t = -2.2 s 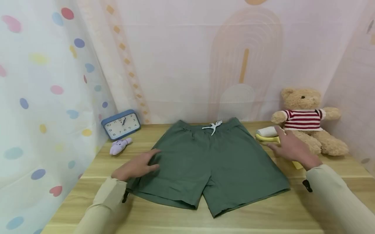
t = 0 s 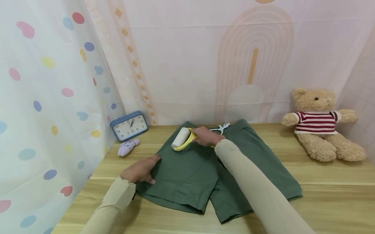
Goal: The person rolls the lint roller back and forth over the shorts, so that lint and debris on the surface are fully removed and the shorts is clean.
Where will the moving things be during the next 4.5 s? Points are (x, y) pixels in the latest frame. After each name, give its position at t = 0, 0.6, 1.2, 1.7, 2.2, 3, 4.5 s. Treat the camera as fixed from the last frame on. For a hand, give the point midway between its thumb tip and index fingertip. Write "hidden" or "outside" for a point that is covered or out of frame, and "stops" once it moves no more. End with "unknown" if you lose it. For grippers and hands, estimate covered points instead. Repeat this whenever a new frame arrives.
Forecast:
lint roller with yellow handle: (183, 138) (187, 137) (200, 138) (211, 138) (221, 138) (228, 138) (263, 140)
right hand: (182, 137) (189, 134) (203, 134) (214, 133) (224, 132) (230, 132) (268, 133)

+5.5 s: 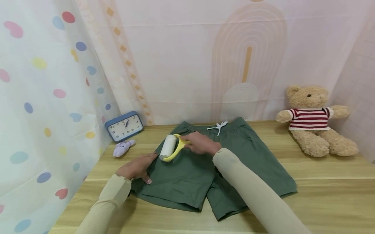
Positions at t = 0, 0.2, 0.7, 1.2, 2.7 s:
lint roller with yellow handle: (170, 147) (170, 149) (178, 149) (192, 149) (242, 145)
right hand: (173, 142) (173, 143) (180, 143) (196, 143) (244, 139)

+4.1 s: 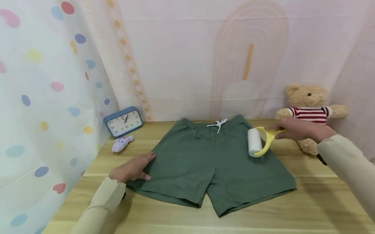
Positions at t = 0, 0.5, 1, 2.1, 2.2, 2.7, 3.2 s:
lint roller with yellow handle: (257, 142) (196, 147) (167, 155) (195, 156) (198, 155) (219, 155) (244, 151)
right hand: (258, 135) (201, 143) (170, 151) (199, 150) (203, 150) (223, 147) (247, 144)

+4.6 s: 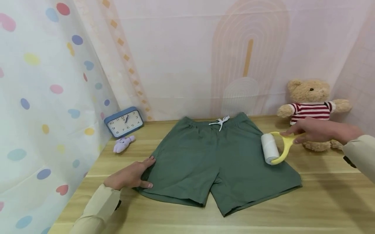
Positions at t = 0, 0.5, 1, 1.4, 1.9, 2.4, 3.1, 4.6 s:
lint roller with yellow handle: (272, 148) (215, 149) (171, 165) (163, 168) (175, 168) (191, 167) (227, 164) (286, 156)
right hand: (275, 139) (221, 143) (177, 159) (168, 162) (179, 162) (197, 160) (232, 157) (292, 148)

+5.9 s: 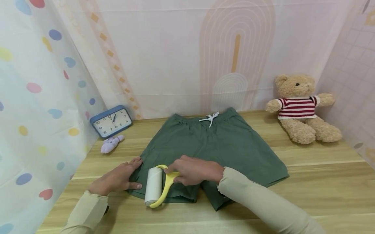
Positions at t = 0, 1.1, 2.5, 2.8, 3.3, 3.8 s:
lint roller with yellow handle: (156, 186) (199, 181) (250, 177) (267, 173) (289, 174) (283, 157)
right hand: (161, 177) (205, 173) (256, 169) (273, 166) (298, 169) (293, 152)

